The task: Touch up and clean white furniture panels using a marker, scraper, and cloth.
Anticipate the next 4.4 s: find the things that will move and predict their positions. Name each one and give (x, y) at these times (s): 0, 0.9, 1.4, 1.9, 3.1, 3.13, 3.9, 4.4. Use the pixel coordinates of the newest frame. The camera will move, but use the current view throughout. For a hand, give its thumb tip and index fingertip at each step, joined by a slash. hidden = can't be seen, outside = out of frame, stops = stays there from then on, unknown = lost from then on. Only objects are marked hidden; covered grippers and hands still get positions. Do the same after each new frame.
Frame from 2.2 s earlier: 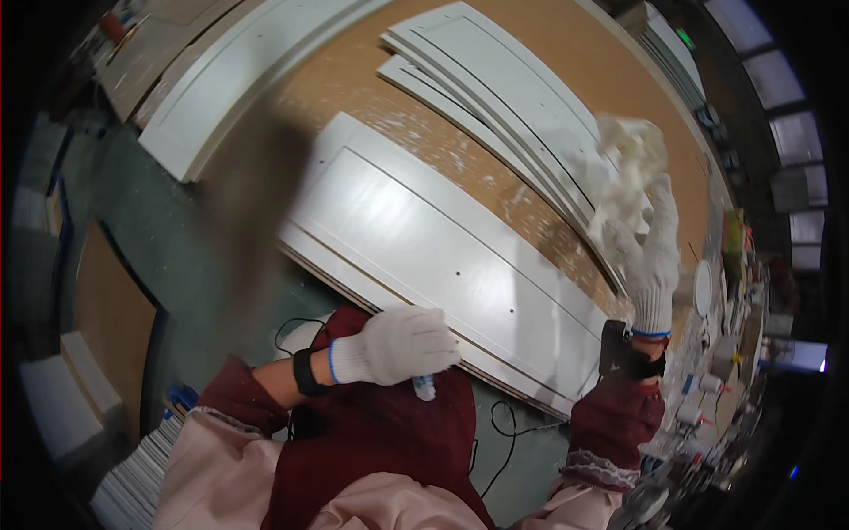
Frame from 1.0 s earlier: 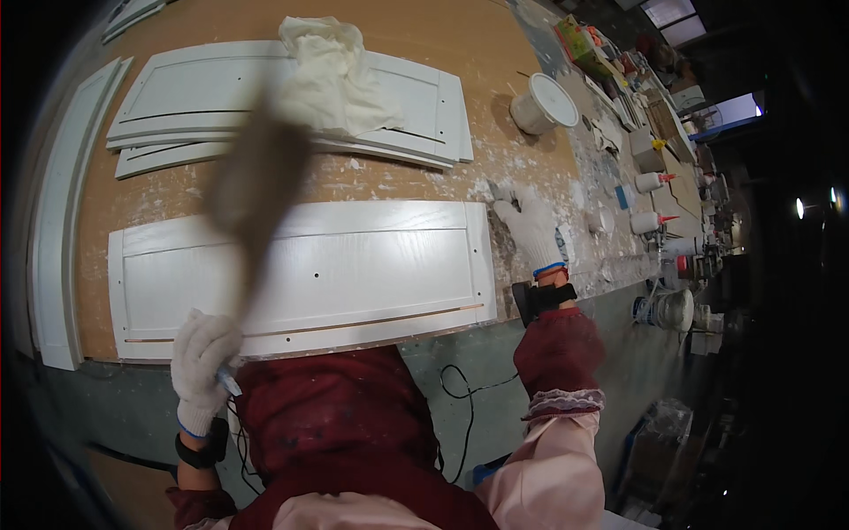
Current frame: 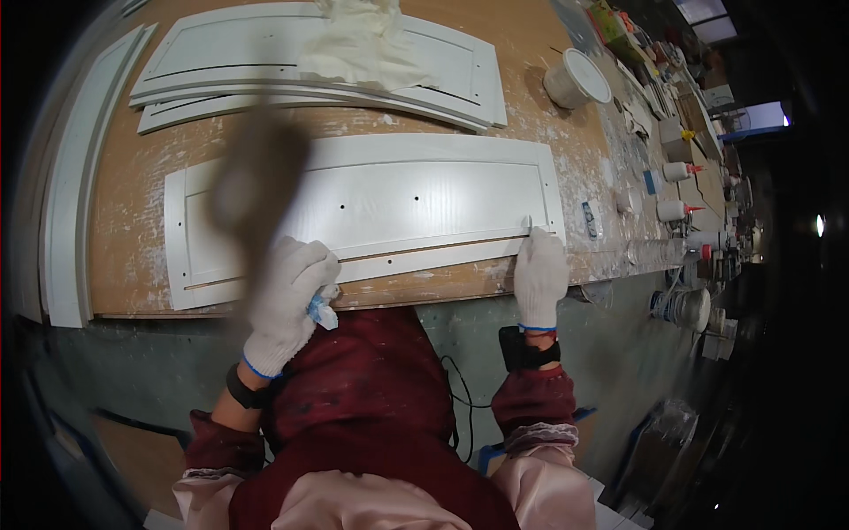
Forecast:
white furniture panel: (377, 212) (328, 209) (348, 201) (323, 217) (271, 245) (271, 245) (340, 224) (347, 218)
blue and white touch-up marker: (321, 311) (227, 354) (266, 324) (255, 374) (173, 385) (170, 384) (304, 359) (249, 333)
thin metal scraper blade: (527, 225) hidden hidden hidden hidden hidden (523, 168) (566, 229)
left hand: (317, 287)/(314, 271) (233, 329)/(215, 309) (256, 311)/(245, 296) (250, 353)/(238, 340) (176, 363)/(161, 350) (171, 363)/(158, 350) (310, 338)/(303, 306) (249, 306)/(256, 284)
right hand: (523, 241)/(529, 229) (514, 158)/(520, 147) (549, 168)/(556, 171) (506, 146)/(515, 145) (250, 372)/(250, 367) (266, 387)/(266, 382) (520, 189)/(516, 179) (562, 243)/(561, 238)

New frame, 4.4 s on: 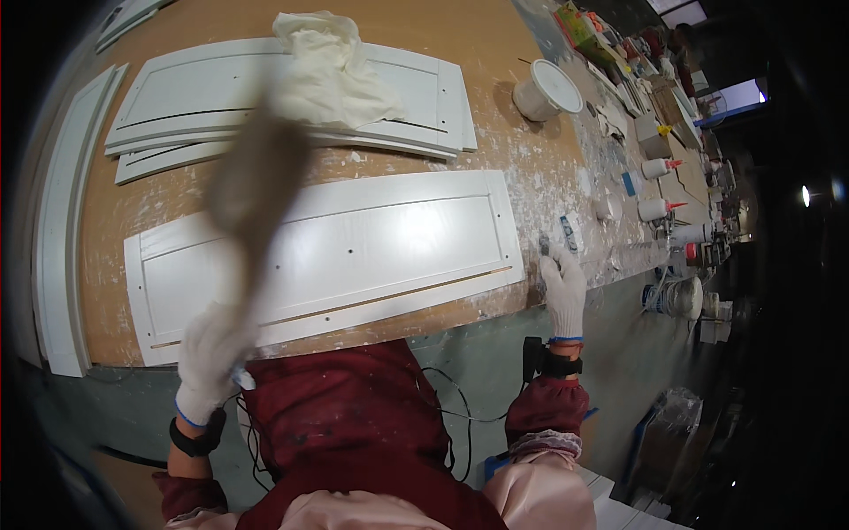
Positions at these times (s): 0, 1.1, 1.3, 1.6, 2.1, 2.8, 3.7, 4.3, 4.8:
blue and white touch-up marker: (243, 378) (427, 342) (531, 302) (617, 232) (618, 215) (635, 216) (588, 245) (517, 323) (515, 323)
thin metal scraper blade: (544, 246) (515, 263) stops
left hand: (240, 351)/(244, 332) (442, 385)/(433, 353) (433, 405)/(444, 351) (363, 342)/(376, 295) (364, 345)/(371, 298) (366, 344)/(373, 297) (373, 335)/(387, 290) (377, 340)/(388, 297) (377, 341)/(389, 295)
right hand: (542, 261)/(540, 255) (432, 355)/(445, 314) (532, 308)/(539, 288) (617, 237)/(627, 227) (618, 212)/(626, 209) (627, 213)/(635, 209) (584, 243)/(591, 233) (512, 326)/(524, 306) (509, 327)/(522, 312)

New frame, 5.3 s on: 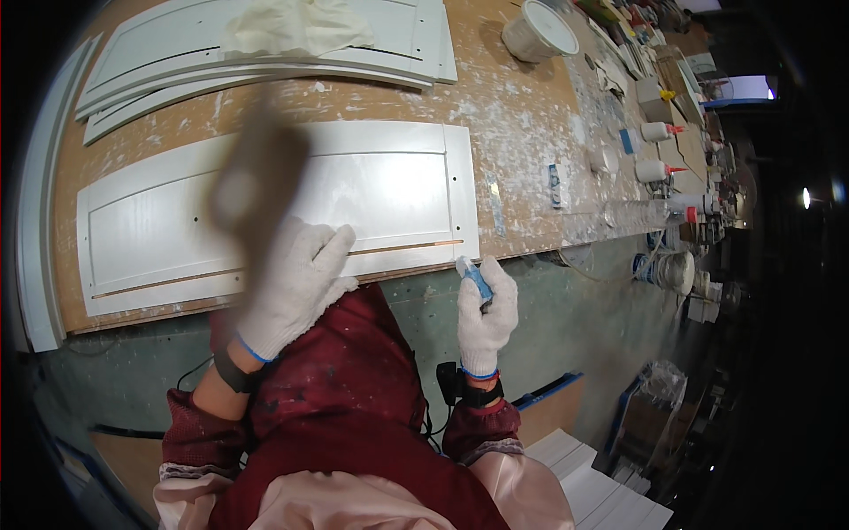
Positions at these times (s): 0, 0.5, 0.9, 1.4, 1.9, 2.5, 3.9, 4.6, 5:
blue and white touch-up marker: (475, 278) (468, 277) (468, 278) (472, 242) (472, 235) (479, 258) (472, 196) (471, 158) (474, 145)
right hand: (464, 284)/(485, 262) (460, 283)/(478, 259) (460, 283)/(478, 260) (461, 245)/(475, 224) (461, 236)/(470, 218) (466, 256)/(475, 238) (462, 196)/(469, 180) (460, 157)/(468, 142) (458, 148)/(468, 135)

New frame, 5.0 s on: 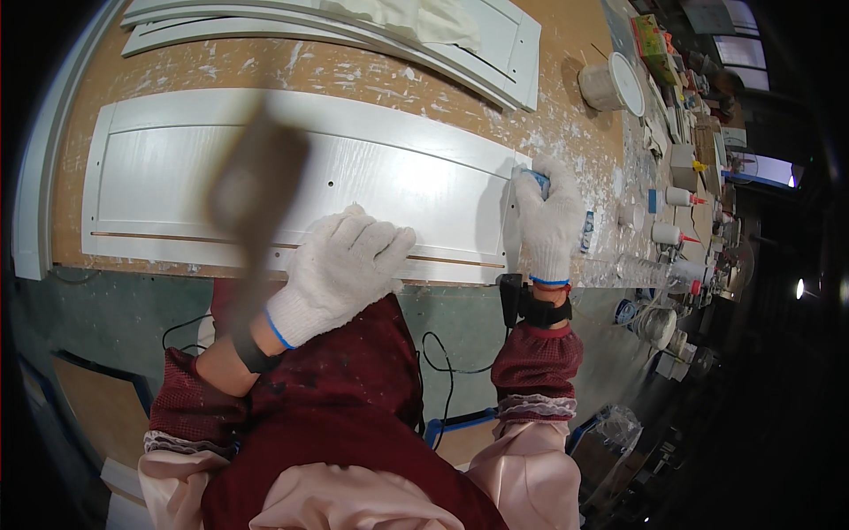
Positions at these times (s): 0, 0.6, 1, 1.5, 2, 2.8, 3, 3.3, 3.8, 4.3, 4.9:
white furniture panel: (320, 185) (319, 186) (320, 185) (321, 184) (321, 184) (322, 185) (321, 185) (320, 186) (323, 183) (337, 197) (339, 202)
blue and white touch-up marker: (535, 179) (537, 180) (536, 186) (541, 204) (521, 244) (556, 166) (539, 150) (539, 149) (561, 158) (554, 246) (522, 180)
left hand: (378, 288)/(404, 237) (378, 287)/(405, 238) (377, 287)/(403, 237) (378, 285)/(402, 238) (378, 283)/(405, 237) (381, 286)/(405, 240) (385, 284)/(403, 240) (380, 289)/(404, 241) (384, 285)/(405, 239) (355, 304)/(382, 253) (285, 283)/(312, 238)
right hand: (521, 177)/(530, 167) (521, 173)/(534, 168) (521, 179)/(530, 171) (525, 198)/(533, 190) (508, 241)/(519, 226) (538, 162)/(547, 155) (524, 146)/(534, 138) (523, 144)/(532, 137) (547, 149)/(553, 144) (554, 246)/(558, 227) (519, 179)/(516, 174)

